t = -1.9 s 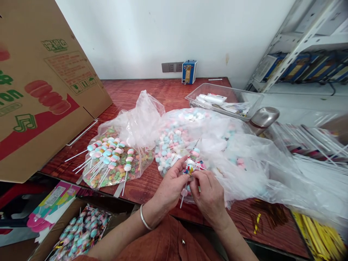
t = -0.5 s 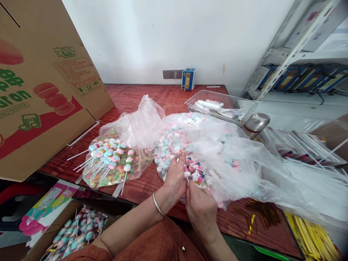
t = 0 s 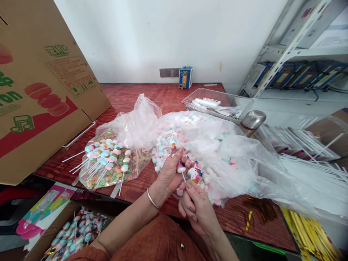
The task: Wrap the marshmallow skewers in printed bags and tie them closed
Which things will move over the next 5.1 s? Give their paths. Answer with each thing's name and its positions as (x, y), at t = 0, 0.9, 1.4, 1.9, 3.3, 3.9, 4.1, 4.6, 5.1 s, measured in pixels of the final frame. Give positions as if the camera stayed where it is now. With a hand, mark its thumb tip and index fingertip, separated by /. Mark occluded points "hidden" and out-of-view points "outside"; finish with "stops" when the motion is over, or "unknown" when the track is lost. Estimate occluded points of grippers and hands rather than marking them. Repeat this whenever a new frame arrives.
marshmallow skewer: (181, 167) (184, 166) (184, 161) (183, 165) (192, 156) (195, 157) (194, 156) (193, 157) (192, 160)
small printed clear bag: (177, 156) (180, 159) (183, 157) (180, 156) (191, 152) (195, 155) (194, 154) (194, 154) (192, 155)
left hand: (184, 149)/(185, 152) (181, 145)/(185, 149) (180, 146)/(188, 147) (187, 146)/(187, 150) (202, 168)/(200, 162) (193, 169)/(192, 164) (191, 170)/(194, 164) (191, 170)/(196, 168) (190, 172)/(194, 176)
right hand: (188, 182)/(181, 189) (191, 181)/(185, 187) (193, 177)/(187, 186) (191, 184)/(186, 189) (196, 176)/(192, 175) (197, 179)/(195, 180) (197, 180)/(194, 180) (196, 180)/(193, 185) (196, 182)/(193, 186)

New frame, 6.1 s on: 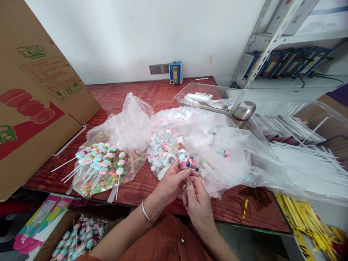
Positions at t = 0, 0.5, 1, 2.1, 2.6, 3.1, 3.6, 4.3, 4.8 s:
marshmallow skewer: (183, 157) (184, 159) (188, 156) (197, 156) (191, 158) (182, 155) (180, 153) (180, 155) (180, 157)
small printed clear bag: (182, 153) (185, 154) (189, 153) (198, 152) (189, 156) (180, 152) (179, 151) (178, 152) (179, 155)
left hand: (191, 166)/(192, 164) (188, 168)/(187, 171) (188, 162)/(186, 155) (193, 168)/(195, 163) (192, 170)/(194, 173) (180, 165)/(179, 161) (182, 163)/(185, 157) (183, 166)/(186, 166) (179, 155)/(181, 156)
right hand: (189, 181)/(182, 184) (186, 172)/(185, 172) (191, 168)/(186, 168) (197, 165)/(198, 163) (194, 163)/(196, 160) (185, 162)/(189, 160) (186, 169)/(180, 170) (186, 175)/(180, 166) (185, 173)/(181, 165)

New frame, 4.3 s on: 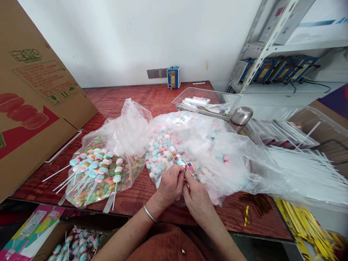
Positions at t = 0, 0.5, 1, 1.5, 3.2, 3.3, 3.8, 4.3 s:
marshmallow skewer: (179, 161) (179, 163) (177, 164) (173, 165) (178, 161) (178, 163) (187, 158) (190, 157)
small printed clear bag: (177, 157) (178, 161) (175, 161) (171, 162) (180, 157) (180, 157) (188, 154) (192, 154)
left hand: (182, 172)/(185, 172) (178, 162)/(180, 162) (177, 160)/(182, 162) (173, 157)/(175, 160) (179, 163)/(178, 158) (181, 163)/(181, 159) (190, 162)/(188, 156) (190, 162)/(188, 154)
right hand: (186, 181)/(179, 173) (184, 180)/(180, 171) (185, 182)/(181, 170) (180, 183)/(176, 170) (179, 173)/(176, 170) (179, 172)/(178, 163) (192, 165)/(188, 163) (192, 167)/(187, 166)

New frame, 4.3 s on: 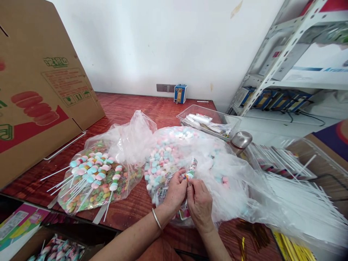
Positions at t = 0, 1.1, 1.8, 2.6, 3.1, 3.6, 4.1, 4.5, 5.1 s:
marshmallow skewer: (190, 174) (195, 175) (193, 175) (190, 174) (197, 177) (191, 174) (196, 177) (186, 176) (185, 174)
small printed clear bag: (191, 170) (197, 172) (194, 172) (192, 171) (202, 176) (193, 171) (199, 175) (187, 173) (185, 168)
left hand: (189, 179)/(187, 170) (192, 186)/(194, 175) (193, 183)/(190, 175) (193, 179)/(191, 171) (194, 180)/(188, 171) (187, 183)/(193, 169) (188, 181)/(190, 169) (188, 178)/(192, 173) (188, 186)/(189, 186)
right hand: (191, 185)/(186, 183) (196, 187)/(195, 178) (196, 182)/(195, 185) (192, 185)/(189, 185) (192, 189)/(188, 188) (191, 187)/(190, 183) (193, 188)/(189, 189) (191, 197)/(186, 191) (188, 203)/(183, 204)

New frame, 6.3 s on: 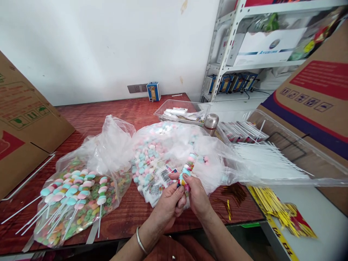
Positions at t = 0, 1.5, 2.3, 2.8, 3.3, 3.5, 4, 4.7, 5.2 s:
marshmallow skewer: (187, 170) (172, 169) (163, 171) (163, 170) (170, 166) (171, 167) (172, 166) (172, 169) (173, 170)
small printed clear bag: (189, 166) (170, 166) (163, 169) (163, 167) (171, 163) (172, 164) (172, 163) (172, 165) (171, 167)
left hand: (185, 185)/(184, 192) (171, 177)/(179, 177) (171, 179)/(173, 177) (168, 176)/(166, 169) (169, 174)/(164, 165) (173, 174)/(167, 166) (174, 174)/(174, 162) (173, 179)/(169, 173) (174, 177)/(177, 176)
right hand: (183, 173)/(172, 176) (178, 184)/(178, 191) (174, 179)/(171, 177) (169, 176)/(166, 178) (170, 177)/(169, 180) (172, 179)/(170, 181) (177, 175)/(174, 177) (177, 179)/(176, 176) (179, 178)/(176, 176)

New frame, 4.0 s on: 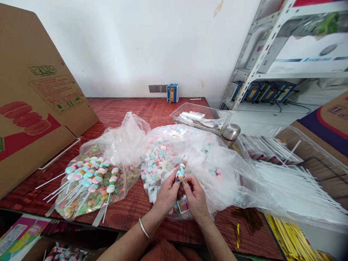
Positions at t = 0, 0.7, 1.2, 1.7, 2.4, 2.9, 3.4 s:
marshmallow skewer: (181, 171) (180, 174) (181, 176) (182, 177) (187, 182) (178, 175) (178, 175)
small printed clear bag: (182, 168) (181, 170) (180, 172) (182, 171) (186, 176) (175, 169) (175, 169)
left hand: (182, 180)/(183, 167) (180, 185)/(177, 177) (182, 183)/(185, 183) (186, 183)/(189, 184) (193, 192)/(197, 196) (183, 185)/(188, 188) (184, 184)/(188, 183)
right hand: (185, 182)/(182, 183) (184, 185)/(183, 182) (187, 186)/(183, 183) (189, 192)/(184, 188) (186, 201)/(181, 193) (185, 198)/(179, 194) unknown

